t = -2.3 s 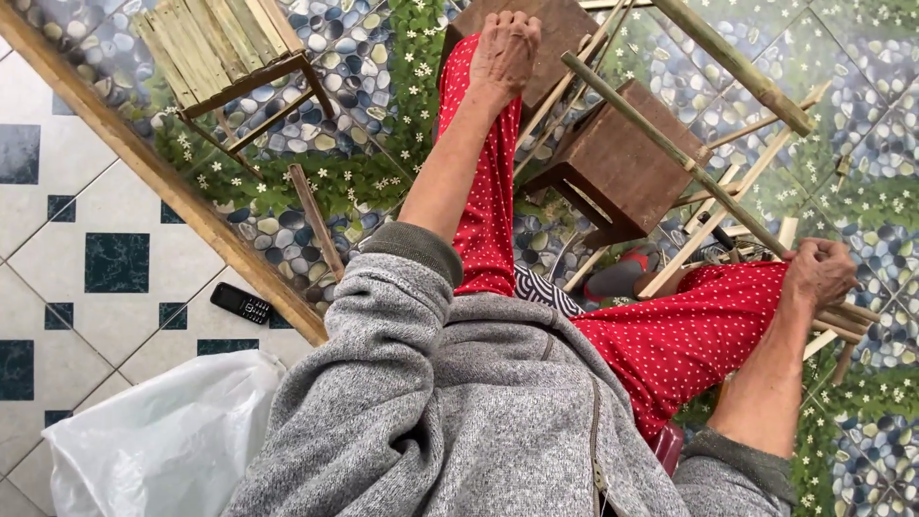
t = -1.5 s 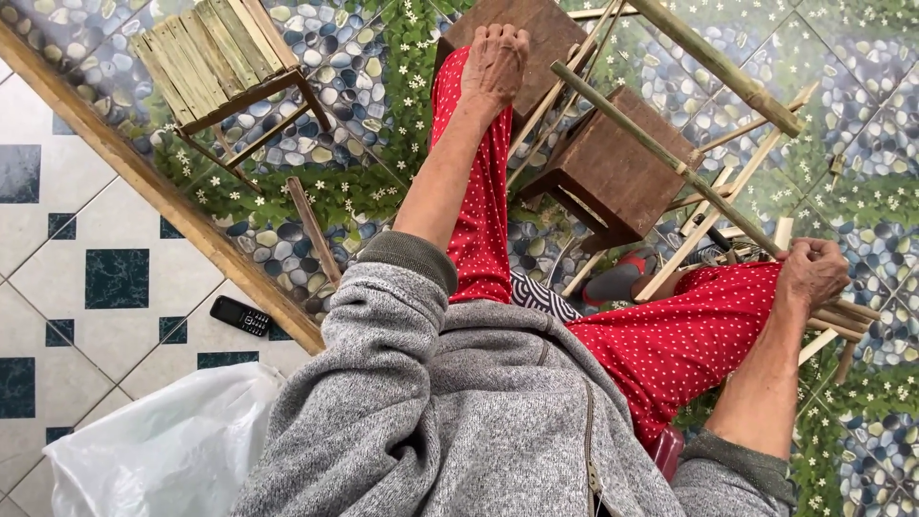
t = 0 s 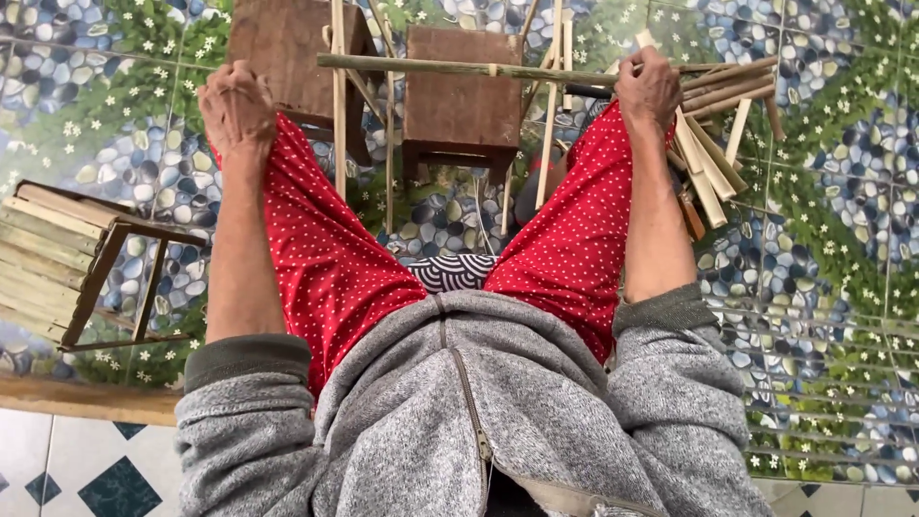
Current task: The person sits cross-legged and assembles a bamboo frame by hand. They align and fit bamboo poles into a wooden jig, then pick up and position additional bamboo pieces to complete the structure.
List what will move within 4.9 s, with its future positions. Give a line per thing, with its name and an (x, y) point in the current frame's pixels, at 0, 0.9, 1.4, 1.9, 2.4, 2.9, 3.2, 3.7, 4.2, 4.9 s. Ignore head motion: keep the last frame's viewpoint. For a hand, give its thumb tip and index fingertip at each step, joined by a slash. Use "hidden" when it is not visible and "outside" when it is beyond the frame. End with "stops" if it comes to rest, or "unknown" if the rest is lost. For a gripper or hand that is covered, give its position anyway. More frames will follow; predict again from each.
left hand: (260, 77)/(254, 87) (255, 74)/(250, 85) (273, 85)/(264, 92) (320, 27)/(325, 28) (407, 44)/(404, 36) (352, 37)/outside (338, 82)/(305, 50) (341, 100)/(311, 69) (341, 98)/(314, 69) (302, 44)/(290, 31)
right hand: (635, 60)/(632, 66) (635, 58)/(628, 63) (627, 62)/(623, 68) (560, 45)/(554, 43) (458, 69)/(461, 39) (465, 74)/(459, 45) (470, 74)/(457, 49) (466, 70)/(455, 52) (468, 68)/(456, 50) (465, 55)/(457, 35)

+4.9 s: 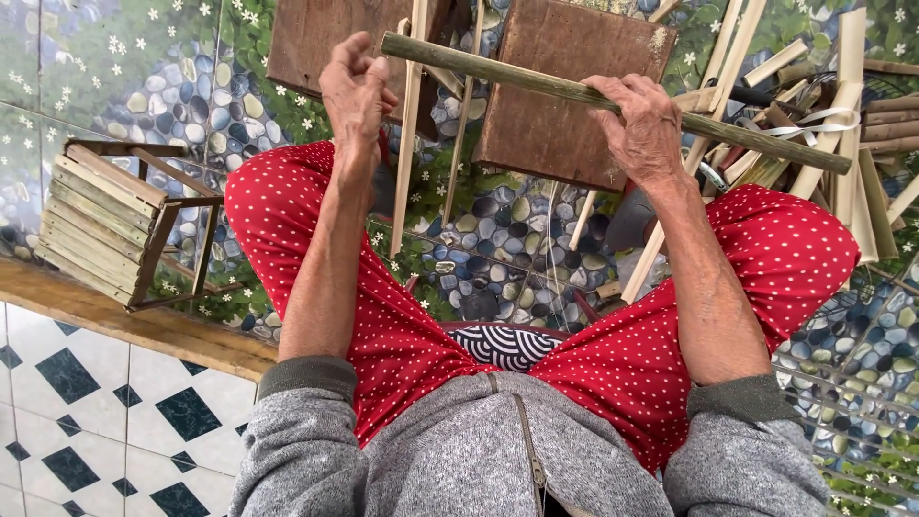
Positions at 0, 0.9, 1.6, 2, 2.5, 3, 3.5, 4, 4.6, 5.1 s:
slender green bamboo pole: (617, 101) (601, 93) (599, 93) (601, 95) (611, 101) (621, 113) (619, 112) (598, 114) stops
left hand: (375, 61)/(361, 35) (392, 63)/(398, 67) (404, 55)/(404, 60) (400, 57)/(400, 61) (347, 36)/(344, 37) (378, 78)/(375, 35) (382, 82)/(375, 37) stops
right hand: (591, 108)/(589, 81) (586, 106)/(584, 77) (585, 107)/(584, 78) (586, 105)/(586, 77) (587, 109)/(586, 84) (586, 117)/(582, 94) (588, 117)/(580, 94) (576, 120)/(577, 93) stops

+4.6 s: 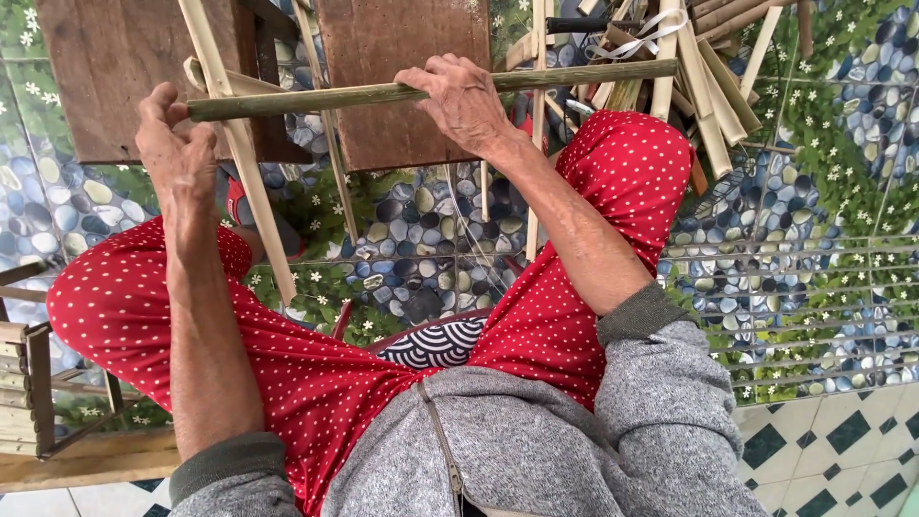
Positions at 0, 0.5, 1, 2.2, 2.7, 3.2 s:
left hand: (201, 125)/(171, 88) (205, 127)/(172, 83) (264, 108)/(240, 58) (355, 147)/(343, 89) stops
right hand: (418, 100)/(402, 76) (415, 102)/(400, 76) (405, 107)/(384, 64) (399, 97)/(391, 72) stops

